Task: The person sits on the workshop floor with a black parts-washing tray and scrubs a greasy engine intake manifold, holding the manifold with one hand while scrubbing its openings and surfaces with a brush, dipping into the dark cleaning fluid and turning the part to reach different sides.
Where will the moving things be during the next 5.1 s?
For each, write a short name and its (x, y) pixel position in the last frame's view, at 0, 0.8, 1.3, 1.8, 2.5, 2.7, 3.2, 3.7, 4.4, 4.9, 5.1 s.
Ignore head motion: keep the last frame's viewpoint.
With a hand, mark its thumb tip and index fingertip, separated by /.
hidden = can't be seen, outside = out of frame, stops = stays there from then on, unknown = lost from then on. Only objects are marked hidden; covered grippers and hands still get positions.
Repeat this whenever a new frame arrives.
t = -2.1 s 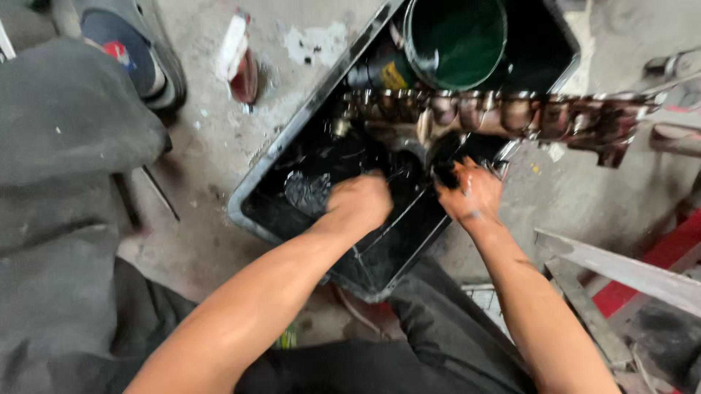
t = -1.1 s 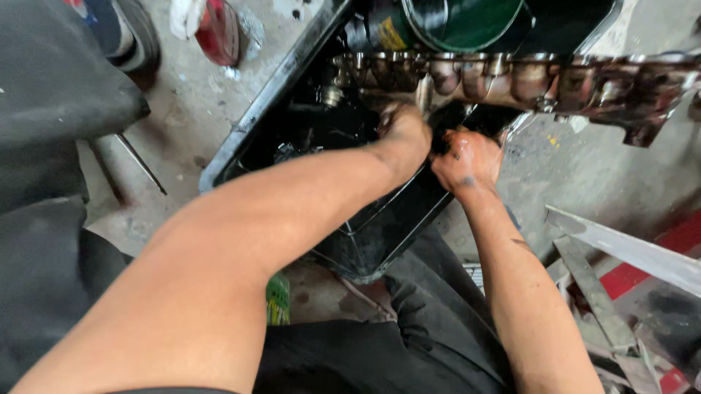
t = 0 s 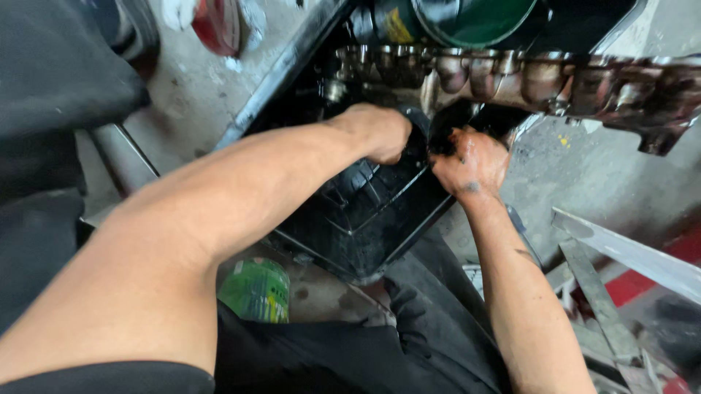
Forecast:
small pink-handled brush: hidden (375, 150) hidden hidden (389, 132) (393, 134) (401, 137) (410, 141) stops
left hand: (386, 153)/(376, 145) (382, 162)/(367, 164) (391, 153)/(389, 139) (393, 155)/(388, 156) (413, 143)/(415, 141) (407, 149)/(411, 146) (420, 158)/(419, 156) (420, 145)/(424, 139) (410, 157)/(410, 153) (397, 162)/(398, 160) (424, 139)/(422, 143)

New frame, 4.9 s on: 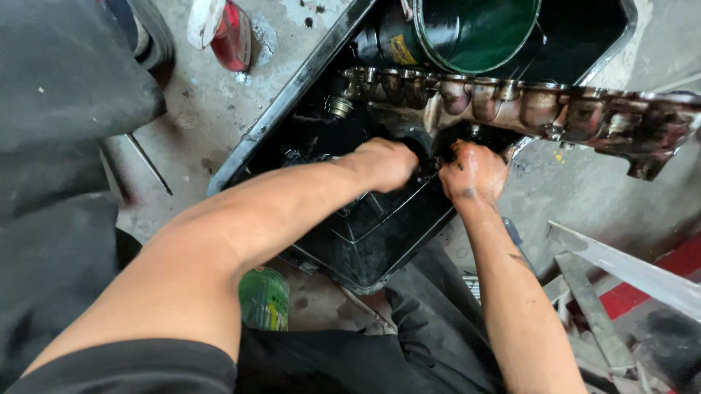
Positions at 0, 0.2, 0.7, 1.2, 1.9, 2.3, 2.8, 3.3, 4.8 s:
greasy metal intake manifold: (498, 111) (496, 108) (495, 109) (498, 111) (496, 110) (494, 106) (489, 108) (485, 109) (511, 89)
small pink-handled brush: (408, 157) (407, 157) (383, 164) (381, 161) (377, 176) (352, 168) (371, 156) (382, 154) (385, 178)
left hand: (399, 175)/(400, 173) (426, 154)/(423, 158) (401, 174)/(400, 177) (415, 173)/(417, 173) (383, 182)/(382, 176) (381, 175)/(378, 176) (386, 173)/(383, 174) (402, 172)/(398, 172) (371, 192)/(374, 187)
right hand: (445, 162)/(451, 148) (441, 158)/(452, 153) (448, 159)/(450, 145) (441, 157)/(451, 147) (440, 157)/(451, 149) (447, 163)/(449, 149) (440, 162)/(447, 153) (442, 159)/(445, 150) (550, 170)/(609, 138)

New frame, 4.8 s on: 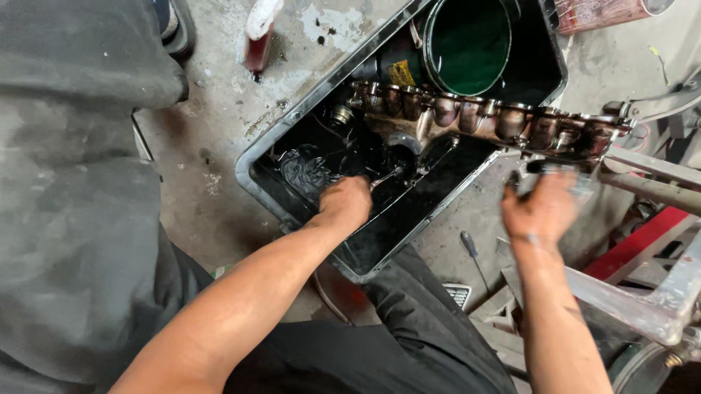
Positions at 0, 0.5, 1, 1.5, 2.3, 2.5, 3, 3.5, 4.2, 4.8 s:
greasy metal intake manifold: (479, 120) (472, 126) (471, 125) (483, 128) (468, 141) (481, 148) (477, 146) (478, 154) (502, 177) (491, 174)
small pink-handled brush: (372, 185) (386, 196) (394, 198) (377, 183) (346, 155) (347, 159) (361, 167) (381, 163) (386, 209) (404, 182)
left hand: (360, 196)/(361, 192) (384, 199)/(381, 193) (384, 208)/(385, 204) (396, 192)/(396, 194) (341, 177)/(337, 174) (338, 175)/(335, 178) (349, 194)/(345, 184) (388, 159)/(384, 159) (374, 229)/(372, 223) (403, 189)/(398, 190)
right hand: (506, 186)/(548, 164) (548, 148)/(594, 139) (547, 154)/(577, 139) (621, 129)/(599, 128) (539, 205)/(550, 158) (532, 220)/(558, 162) (560, 189)/(642, 138) (552, 182)/(628, 134) (578, 198)/(642, 163) (568, 195)/(639, 164)

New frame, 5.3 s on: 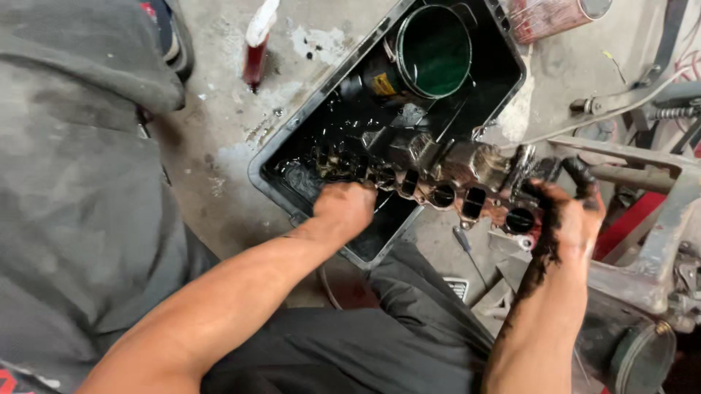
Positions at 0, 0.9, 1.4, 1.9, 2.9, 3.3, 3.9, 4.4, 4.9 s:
greasy metal intake manifold: (449, 175) (474, 183) (470, 170) (474, 164) (475, 169) (479, 172) stops
small pink-handled brush: (369, 187) (384, 187) (364, 180) (355, 163) (361, 174) (368, 172) (377, 168) (373, 185) (378, 171)
left hand: (364, 201)/(365, 200) (370, 202)/(368, 194) (363, 189)/(359, 190) (366, 174)/(362, 172) (362, 178)/(362, 174) (377, 174)/(372, 176) (380, 177)/(365, 181) (381, 180)/(378, 185) (373, 177)/(362, 184)
right hand: (548, 182)/(564, 164) (534, 205)/(586, 184) (506, 182)/(565, 157) (530, 181)/(570, 156) (537, 197)/(585, 166) (548, 204)/(593, 178) (543, 204)/(596, 165) (551, 199)/(601, 165) (546, 197)/(582, 176)

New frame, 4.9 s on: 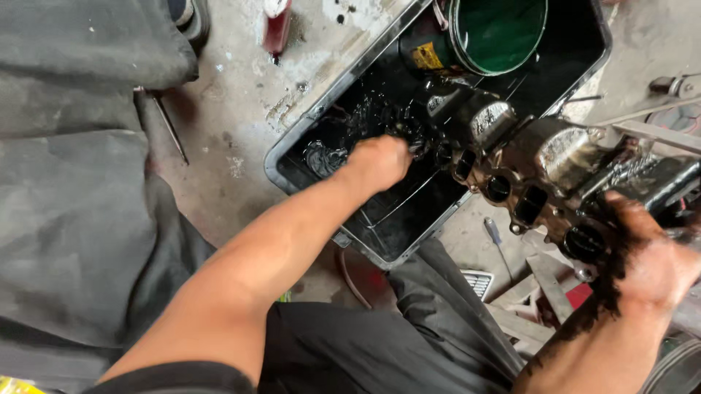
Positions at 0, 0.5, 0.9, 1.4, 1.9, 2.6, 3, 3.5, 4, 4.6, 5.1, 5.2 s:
greasy metal intake manifold: (531, 166) (538, 163) (537, 164) (533, 174) (529, 163) (534, 158) (537, 162) (541, 161) (539, 157) (530, 173) (534, 174) (533, 181)
small pink-handled brush: (407, 151) (402, 165) (397, 163) (391, 160) (393, 154) (396, 146) (406, 152) (411, 162) (417, 184) hidden hidden hidden
left hand: (401, 158)/(389, 164) (397, 178)/(389, 181) (407, 155)/(403, 159) (414, 154)/(402, 154) (400, 163)/(398, 162) (382, 167)/(379, 165) (408, 159)/(399, 163) (405, 169)/(402, 175) (416, 147)/(413, 157) (389, 135)/(386, 141) (398, 146)/(392, 147) (408, 134)/(401, 135)
right hand: (604, 205)/(656, 182) (606, 203)/(687, 160) (603, 189)/(696, 143) (597, 213)/(693, 161) (607, 205)/(691, 164) (619, 198)/(678, 163) (650, 199)/(631, 186) (637, 194)/(629, 185) (635, 201)/(634, 184) (612, 227)/(690, 192) (614, 233)/(686, 197) (610, 242)/(671, 214)

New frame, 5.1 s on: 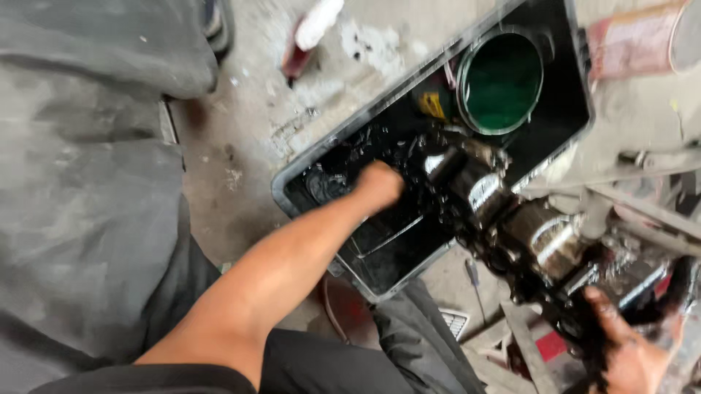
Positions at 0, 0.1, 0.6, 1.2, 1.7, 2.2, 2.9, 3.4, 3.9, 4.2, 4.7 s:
greasy metal intake manifold: (520, 230) (519, 236) (518, 234) (522, 238) (521, 226) (517, 230) (529, 226) (521, 234) (522, 221) (526, 214) (530, 213)
small pink-handled brush: hidden hidden hidden (420, 187) (432, 208) (411, 196) (455, 195) (415, 192) (376, 169) (393, 182) (401, 174)
left hand: (394, 183)/(388, 183) (405, 173)/(398, 173) (410, 174)/(403, 175) (423, 216)/(417, 214) (433, 219)/(426, 227) (410, 218)/(408, 219) (449, 235)/(442, 238) (411, 206)/(405, 209) (365, 195)/(364, 194) (396, 198)/(393, 195) (391, 195)/(387, 193)
right hand: (589, 295)/(651, 270) (585, 303)/(637, 283) (586, 299)/(642, 279) (588, 276)/(637, 256) (591, 260)/(627, 245) (585, 268)/(635, 249) (590, 261)/(643, 241) (582, 277)/(630, 256) (594, 262)/(637, 242) (603, 255)/(652, 234) (611, 252)/(665, 229)

